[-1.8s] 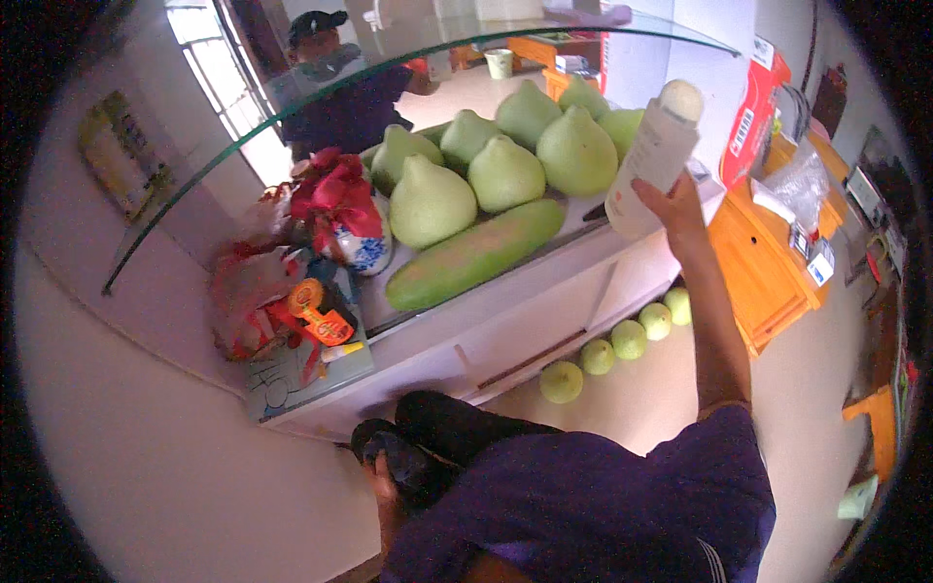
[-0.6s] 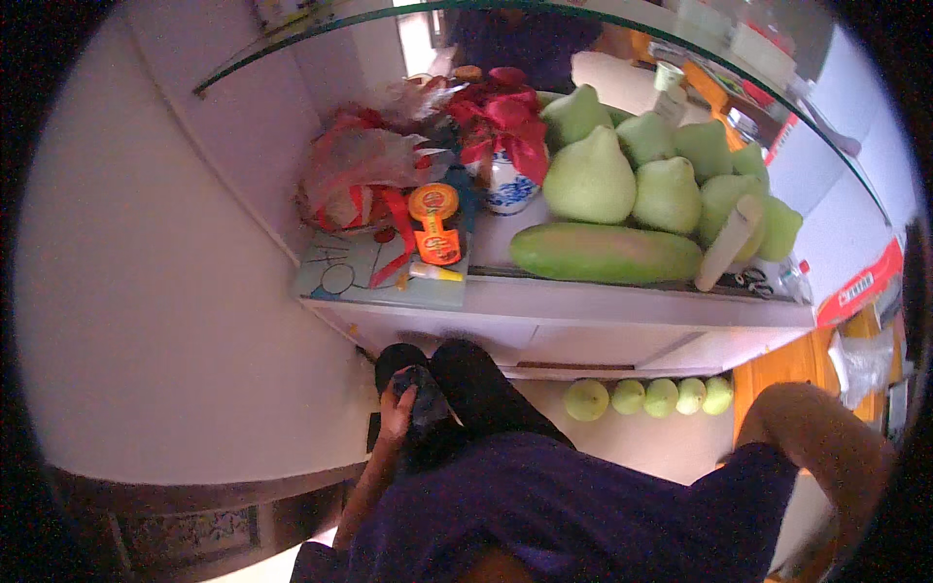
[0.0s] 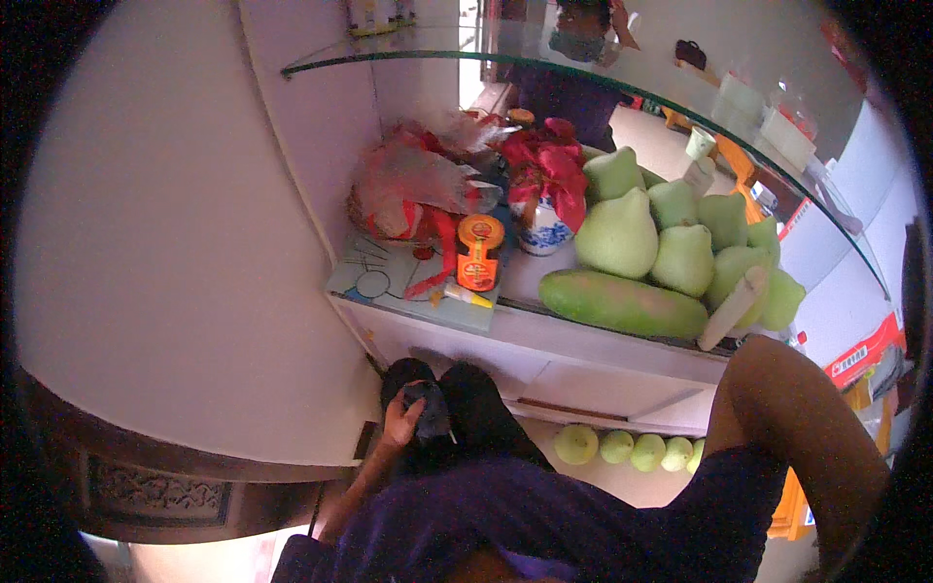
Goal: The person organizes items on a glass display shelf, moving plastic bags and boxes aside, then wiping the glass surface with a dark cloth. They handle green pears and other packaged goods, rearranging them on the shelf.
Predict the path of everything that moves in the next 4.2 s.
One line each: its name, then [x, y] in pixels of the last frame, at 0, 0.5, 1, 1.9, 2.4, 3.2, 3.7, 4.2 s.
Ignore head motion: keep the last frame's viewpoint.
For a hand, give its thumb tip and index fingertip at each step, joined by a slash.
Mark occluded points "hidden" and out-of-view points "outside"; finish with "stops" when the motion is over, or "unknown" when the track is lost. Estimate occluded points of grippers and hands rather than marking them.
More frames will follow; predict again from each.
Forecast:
spray can with yellow-green cap: [372, 15] [372, 15] [372, 15] outside outside [474, 234] [575, 376] [766, 346]
dark cleaning cloth: [429, 411] [426, 408] [428, 410] [428, 407] [433, 408] [430, 409] [474, 446] [524, 436]
left hand: [422, 399]/[423, 384] [423, 398]/[423, 384] [420, 401]/[417, 386] [422, 396]/[422, 382] [424, 397]/[425, 383] [425, 395]/[424, 383] [485, 437]/[489, 390] [533, 435]/[547, 409]
right hand: [691, 434]/[665, 367] [750, 423]/[737, 365] [589, 377]/[547, 331] outside outside [441, 346]/[461, 208] [517, 433]/[537, 363] [731, 364]/[750, 349]

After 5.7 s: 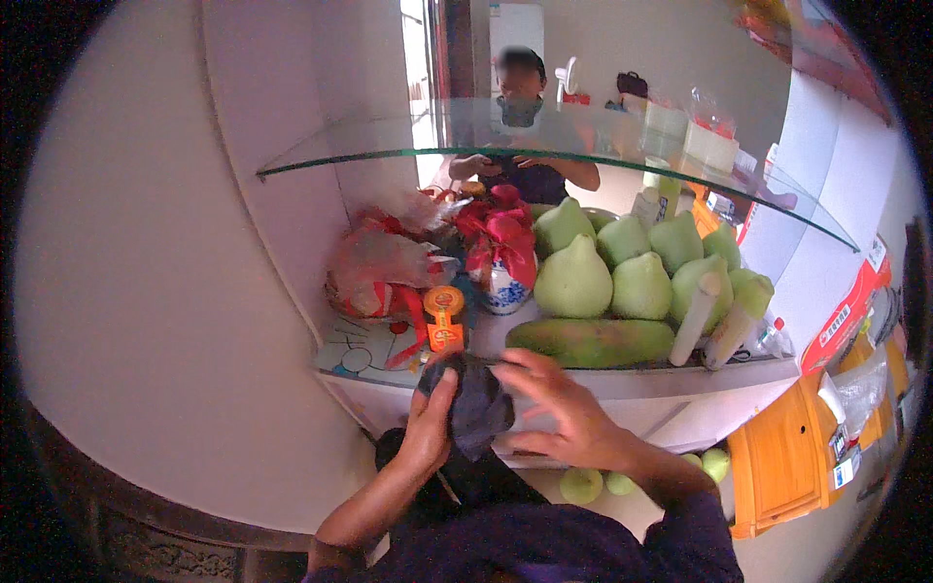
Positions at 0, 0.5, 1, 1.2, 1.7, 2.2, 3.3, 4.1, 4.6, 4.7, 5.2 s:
dark cleaning cloth: [474, 401] [443, 4] outside [364, 74] [376, 8] outside [364, 39] outside [337, 23] [334, 34] [386, 2]
left hand: [446, 370]/[456, 350] [365, 120]/[340, 60] [392, 164]/[373, 140] [384, 162]/[370, 140] [389, 165]/[379, 136] [382, 163]/[373, 137] [374, 167]/[366, 139] [386, 168]/[371, 142] stops
right hand: [513, 443]/[500, 370] outside outside [380, 53]/[353, 51] [391, 8]/outside outside [357, 5]/outside outside outside [340, 12]/outside outside

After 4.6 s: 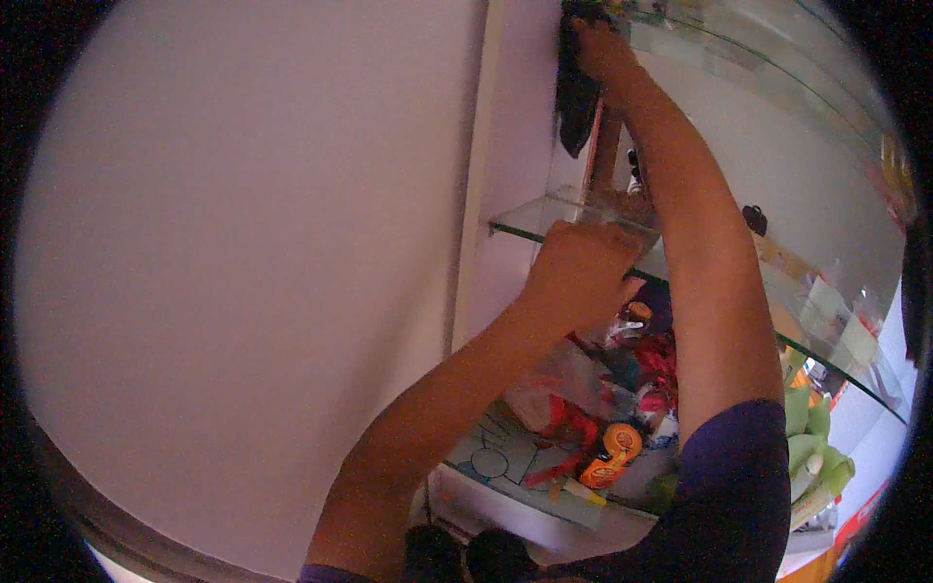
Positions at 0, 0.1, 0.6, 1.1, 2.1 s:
dark cleaning cloth: [576, 80] [577, 92] [632, 82] [568, 69] [545, 120]
right hand: [583, 51]/[569, 21] [590, 71]/[570, 37] [648, 66]/[642, 38] [556, 18]/[566, 6] [548, 111]/[561, 69]

